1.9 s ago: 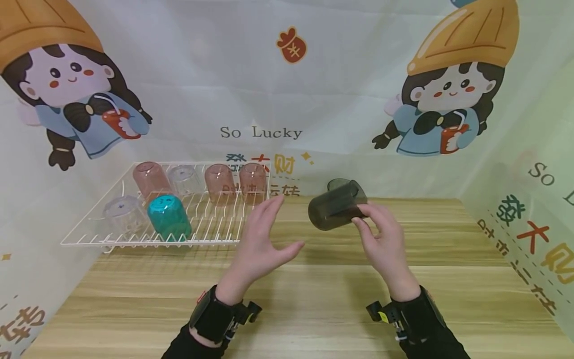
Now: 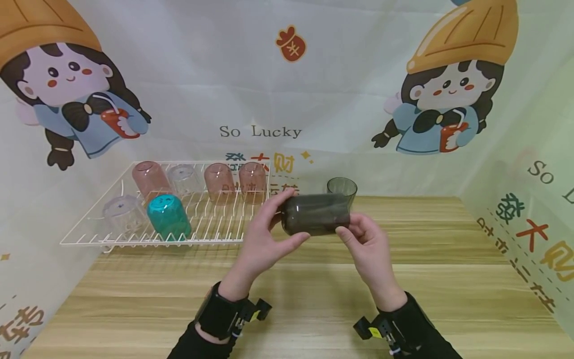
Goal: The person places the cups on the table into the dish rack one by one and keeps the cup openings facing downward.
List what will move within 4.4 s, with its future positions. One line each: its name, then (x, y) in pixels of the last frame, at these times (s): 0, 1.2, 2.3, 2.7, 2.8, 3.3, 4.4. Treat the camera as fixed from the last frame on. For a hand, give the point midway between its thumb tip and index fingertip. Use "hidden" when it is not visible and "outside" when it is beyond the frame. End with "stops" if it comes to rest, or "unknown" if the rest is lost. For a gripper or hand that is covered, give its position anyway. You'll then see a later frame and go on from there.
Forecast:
dark smoky rounded cup: (316, 214) (303, 211) (281, 204) (272, 206) (268, 206) (257, 208) (225, 207)
left hand: (295, 211) (283, 206) (263, 198) (257, 200) (254, 200) (244, 201) (218, 197)

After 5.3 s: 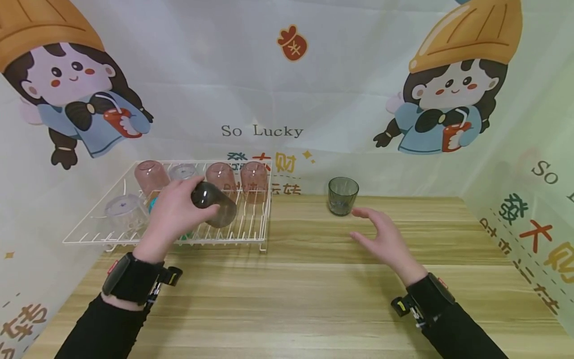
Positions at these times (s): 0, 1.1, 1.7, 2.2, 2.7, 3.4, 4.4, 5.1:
dark smoky rounded cup: (214, 204) (212, 210) (213, 213) stops
gray-green textured glass: (342, 195) (342, 195) (342, 195) (342, 195) (342, 195) (343, 196) (326, 192) (312, 193)
left hand: (209, 193) (211, 201) (212, 205) (214, 207) (221, 192) (246, 187) (274, 194) (290, 196)
right hand: (340, 219) (338, 200) (332, 196) (331, 196) (329, 198) (331, 198) (325, 199) (319, 201)

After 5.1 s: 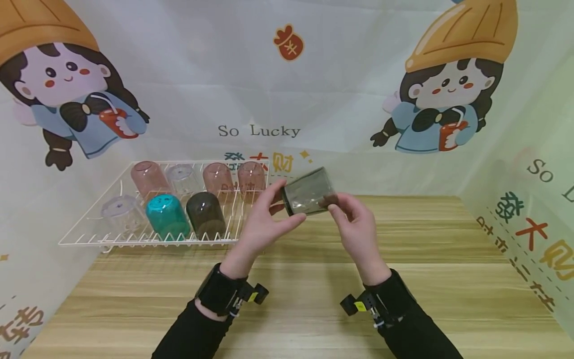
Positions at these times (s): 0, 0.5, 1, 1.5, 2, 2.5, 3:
gray-green textured glass: (309, 192) (299, 196) (266, 195) (242, 193) (240, 203) (245, 211) hidden
left hand: (288, 196) (279, 195) (252, 189) (235, 181) (236, 187) (246, 196) unknown
right hand: (316, 200) (315, 202) (327, 209) (340, 216) (350, 221) (357, 226) unknown

